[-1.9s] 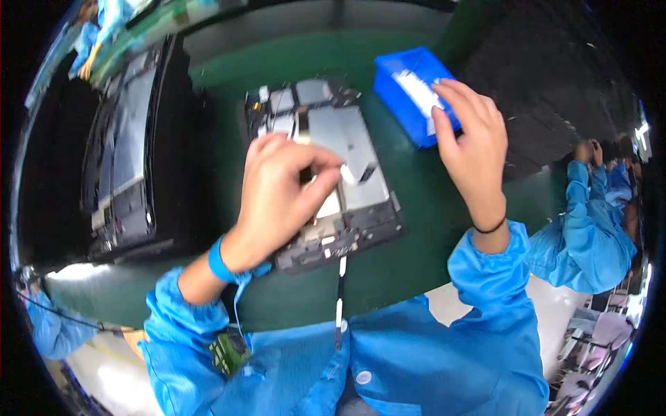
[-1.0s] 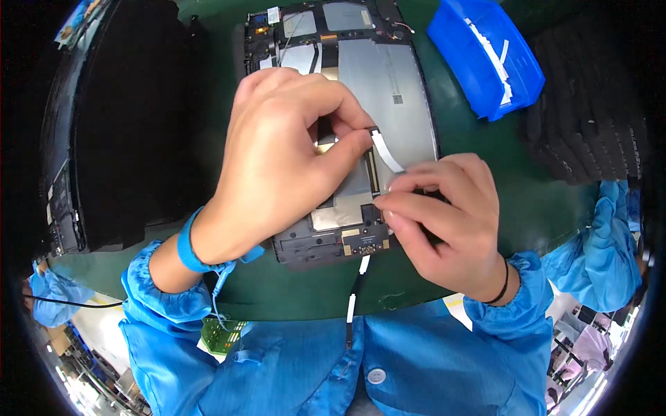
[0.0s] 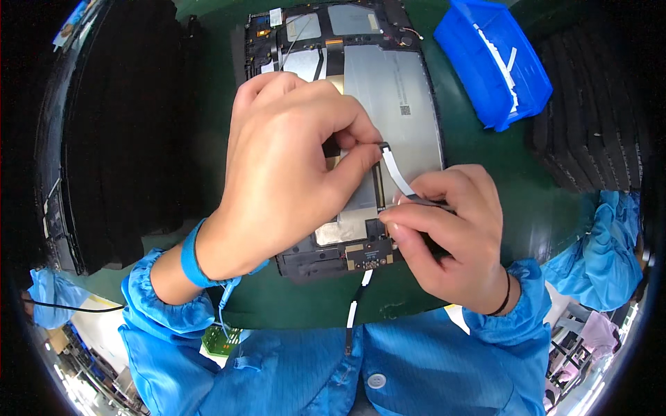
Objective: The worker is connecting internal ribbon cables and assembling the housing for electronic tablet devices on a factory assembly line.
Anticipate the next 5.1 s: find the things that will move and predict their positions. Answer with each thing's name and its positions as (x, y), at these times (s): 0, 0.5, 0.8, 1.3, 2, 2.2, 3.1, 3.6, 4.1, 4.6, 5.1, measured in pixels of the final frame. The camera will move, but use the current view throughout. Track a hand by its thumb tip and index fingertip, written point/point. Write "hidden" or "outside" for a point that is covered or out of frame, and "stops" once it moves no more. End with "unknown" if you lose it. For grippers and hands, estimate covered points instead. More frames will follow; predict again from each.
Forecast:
open tablet housing with ribbon cables: (349, 140) (349, 140) (349, 140) (345, 116) (99, 27) (59, 114) (64, 120) stops
left hand: (343, 152)/(355, 138) (364, 162)/(372, 54) (344, 138)/(325, 48) (286, 149)/(252, 95) (320, 147)/(321, 123) (328, 164)/(321, 138) (331, 179)/(322, 156) (321, 242)/(336, 244) (323, 262)/(342, 258) (339, 158)/(330, 152) (334, 159)/(327, 150)
right hand: (405, 224)/(395, 215) (404, 216)/(400, 209) (421, 198)/(418, 184) (427, 149)/(435, 95) unknown

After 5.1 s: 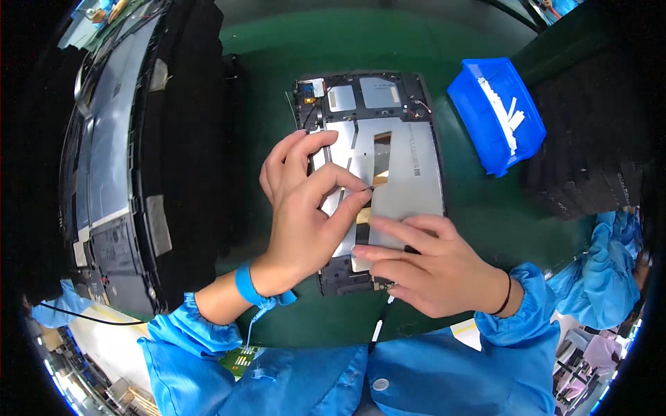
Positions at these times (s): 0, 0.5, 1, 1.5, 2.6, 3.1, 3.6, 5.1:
left hand: (357, 199)/(352, 191) (342, 192)/(347, 166) (380, 281)/(396, 278) (382, 277)/(393, 282) (390, 202)/(380, 199) (390, 204)/(382, 202) (389, 205)/(380, 201) (332, 179)/(285, 131)
right hand: (394, 278)/(381, 267) (410, 282)/(389, 268) (400, 260)/(401, 255) (408, 252)/(411, 244) (415, 260)/(411, 252) (416, 255)/(415, 247) unknown

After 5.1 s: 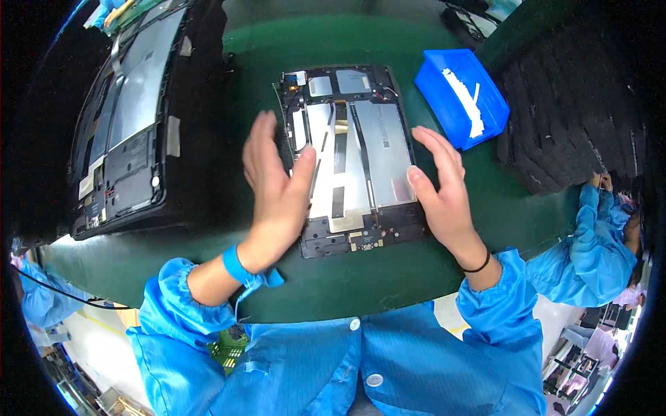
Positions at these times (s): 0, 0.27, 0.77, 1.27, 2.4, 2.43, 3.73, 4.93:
open tablet housing with ribbon cables: (352, 158) (351, 141) (331, 5) (114, 79) stops
left hand: (312, 153)/(273, 113) (308, 158)/(283, 122) (337, 151)/(352, 144) (359, 148)/(360, 161) (349, 155)/(352, 135) (350, 156)/(353, 139) (367, 167)/(370, 163) (357, 196)/(361, 180)
right hand: (407, 178)/(415, 141) (399, 172)/(414, 123) (456, 29)/(424, 1) unknown

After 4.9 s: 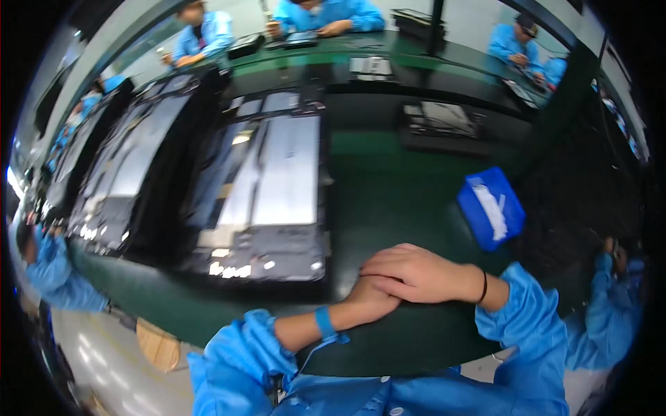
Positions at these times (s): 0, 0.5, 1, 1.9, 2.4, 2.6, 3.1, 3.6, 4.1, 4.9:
open tablet housing with ribbon cables: (441, 120) (430, 121) (415, 142) (448, 116) (412, 260) stops
left hand: (403, 288)/(407, 276) (410, 288)/(418, 282) (405, 286)/(413, 281) (383, 252)/(377, 220) (384, 302)/(358, 264) (385, 296)/(364, 257) (389, 314)/(390, 318) (389, 322)/(392, 323) (406, 278)/(401, 272) (402, 274)/(400, 271)
right hand: (381, 284)/(370, 274) (443, 110)/(438, 101) (423, 131)/(425, 122) (467, 101)/(465, 82) (439, 250)/(446, 227) (437, 258)/(450, 226) (409, 311)/(408, 295) (404, 311)/(406, 301) (509, 215)/(510, 205) (415, 335)/(402, 311)

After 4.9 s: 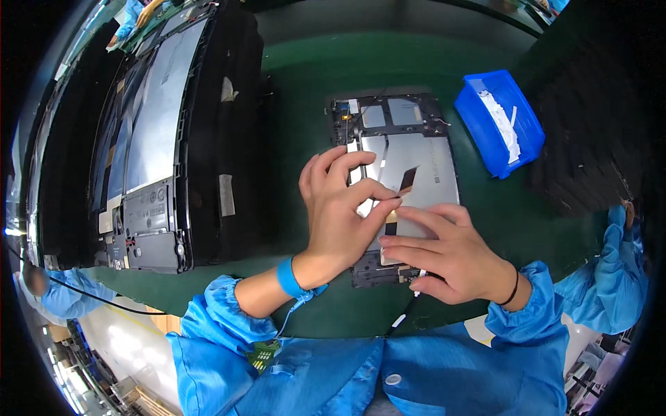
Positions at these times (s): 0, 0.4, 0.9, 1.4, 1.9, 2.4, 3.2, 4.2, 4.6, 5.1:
left hand: (389, 205)/(385, 200) (392, 183)/(385, 165) (429, 250)/(431, 248) (437, 254)/(425, 255) (438, 292)/(434, 275) (420, 197)/(417, 195) (413, 208)/(403, 200) (408, 228)/(406, 189) (405, 207)/(408, 158) (363, 199)/(324, 159)
right hand: (410, 287)/(391, 256) (424, 217)/(408, 189) (448, 232)/(430, 224) (454, 223)/(446, 212) (459, 199)/(457, 196) (519, 144)/(515, 127) (431, 256)/(430, 247) (432, 257)/(431, 250) (432, 253)/(431, 246) (444, 199)/(459, 159)

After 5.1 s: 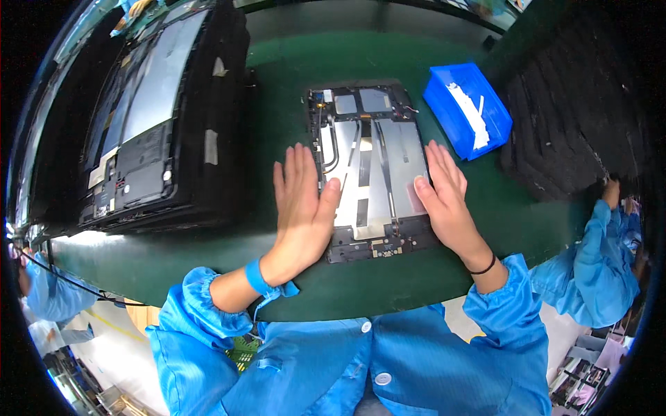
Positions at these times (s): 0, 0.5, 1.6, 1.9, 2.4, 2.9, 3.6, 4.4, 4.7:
open tablet housing with ribbon cables: (369, 172) (393, 138) (141, 95) stops
open tablet housing with ribbon cables: hidden hidden hidden hidden hidden hidden (449, 43) (442, 13) (440, 3)
left hand: (337, 184)/(302, 149) (305, 156)/(321, 132) (357, 165)/(345, 135) (362, 165)/(351, 135) (360, 168)/(348, 135) (341, 181)/(331, 146) (358, 166)/(365, 164) (382, 163)/(384, 150) (377, 160)/(380, 154)
right hand: (415, 187)/(430, 150) (459, 161)/(457, 117) unknown

